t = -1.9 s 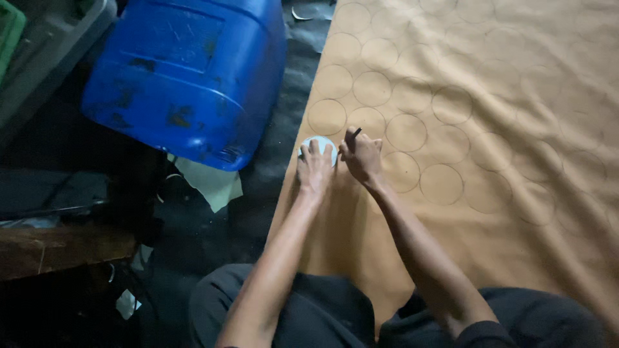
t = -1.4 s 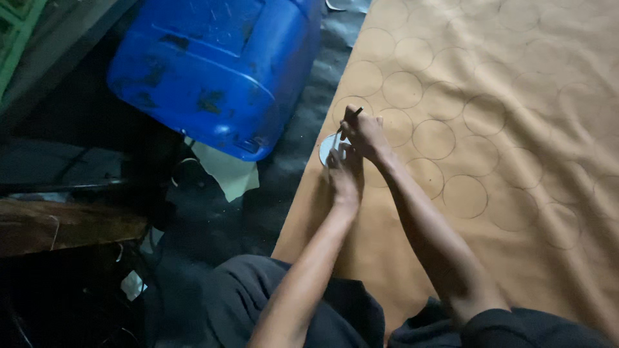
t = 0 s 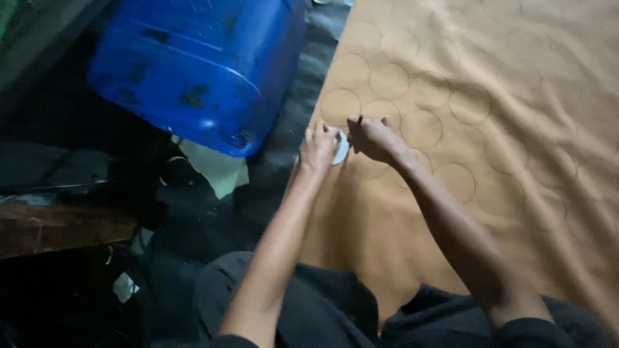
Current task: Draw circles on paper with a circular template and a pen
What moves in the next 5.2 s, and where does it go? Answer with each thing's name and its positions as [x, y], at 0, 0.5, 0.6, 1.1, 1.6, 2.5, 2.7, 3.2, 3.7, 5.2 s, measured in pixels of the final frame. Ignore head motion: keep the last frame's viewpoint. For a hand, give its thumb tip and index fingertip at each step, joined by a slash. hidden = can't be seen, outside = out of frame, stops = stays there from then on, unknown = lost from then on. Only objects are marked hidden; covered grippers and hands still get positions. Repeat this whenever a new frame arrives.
white circular template: [331, 146] [334, 147] [334, 147] [337, 147] [338, 187] [341, 258] [353, 274] [339, 257] [371, 288] [333, 271]
black pen: [357, 127] [343, 157] [337, 162] [336, 191] [401, 282] [422, 307] [403, 338] outside outside outside
left hand: [334, 145]/[340, 142] [335, 138]/[339, 142] [332, 142]/[338, 141] [333, 160]/[338, 141] [339, 187]/[335, 168] [353, 256]/[344, 222] [359, 268]/[355, 238] [360, 267]/[352, 234] [388, 285]/[378, 250] [350, 270]/[337, 239]
right hand: [353, 143]/[350, 146] [331, 168]/[336, 166] [325, 170]/[328, 168] [324, 194]/[327, 192] [388, 285]/[382, 282] [411, 312]/[399, 306] [394, 343]/[385, 340] outside outside outside

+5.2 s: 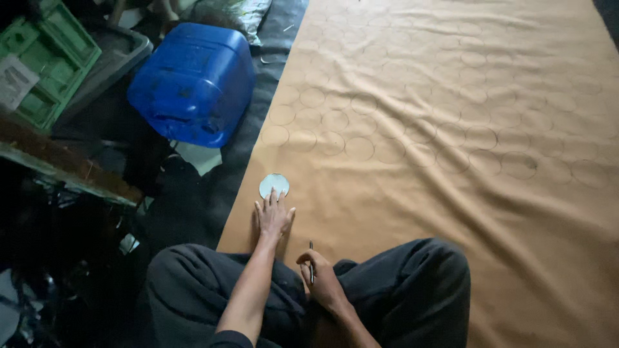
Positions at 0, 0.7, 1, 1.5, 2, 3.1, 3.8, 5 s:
black pen: [310, 264] [313, 260] [338, 213] [352, 126] [353, 141] [362, 151] [353, 149] [351, 164]
left hand: [298, 214]/[286, 192] [298, 218]/[288, 195] [297, 233]/[287, 209] stops
right hand: [305, 273]/[299, 270] [307, 263]/[299, 258] [331, 211]/[335, 189] [339, 123]/[340, 86] [342, 135]/[335, 103] [350, 152]/[339, 127] [341, 147]/[327, 133] [338, 164]/[324, 147]

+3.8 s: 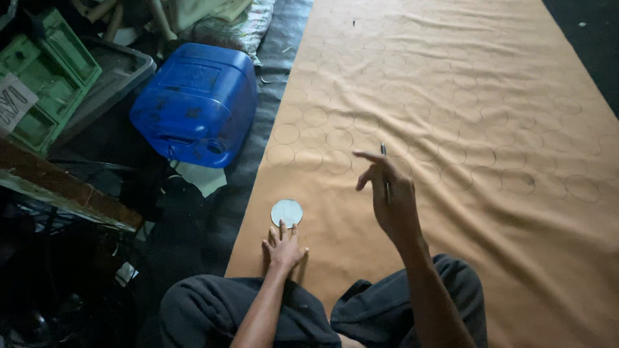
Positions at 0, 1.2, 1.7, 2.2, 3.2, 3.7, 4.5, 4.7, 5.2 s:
black pen: [386, 174] [386, 190] [381, 193] [383, 191] [377, 183] [395, 175] [419, 177] [423, 177] [438, 182]
right hand: [374, 173]/[357, 159] [373, 190]/[356, 173] [370, 189]/[353, 169] [372, 191]/[359, 164] [361, 185]/[360, 147] [378, 179]/[380, 140] [404, 177]/[411, 139] [409, 176]/[414, 140] [424, 180]/[434, 147]

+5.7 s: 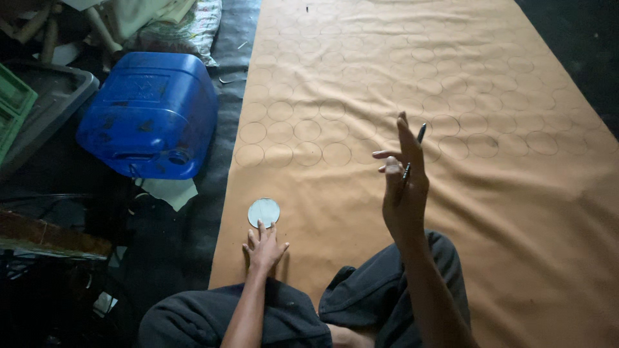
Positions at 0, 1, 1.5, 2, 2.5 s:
black pen: [410, 164] [447, 158] [446, 166] [447, 167] [461, 167]
right hand: [392, 165]/[404, 127] [431, 158]/[448, 122] [430, 162]/[452, 127] [430, 165]/[447, 131] [446, 166]/[463, 132]

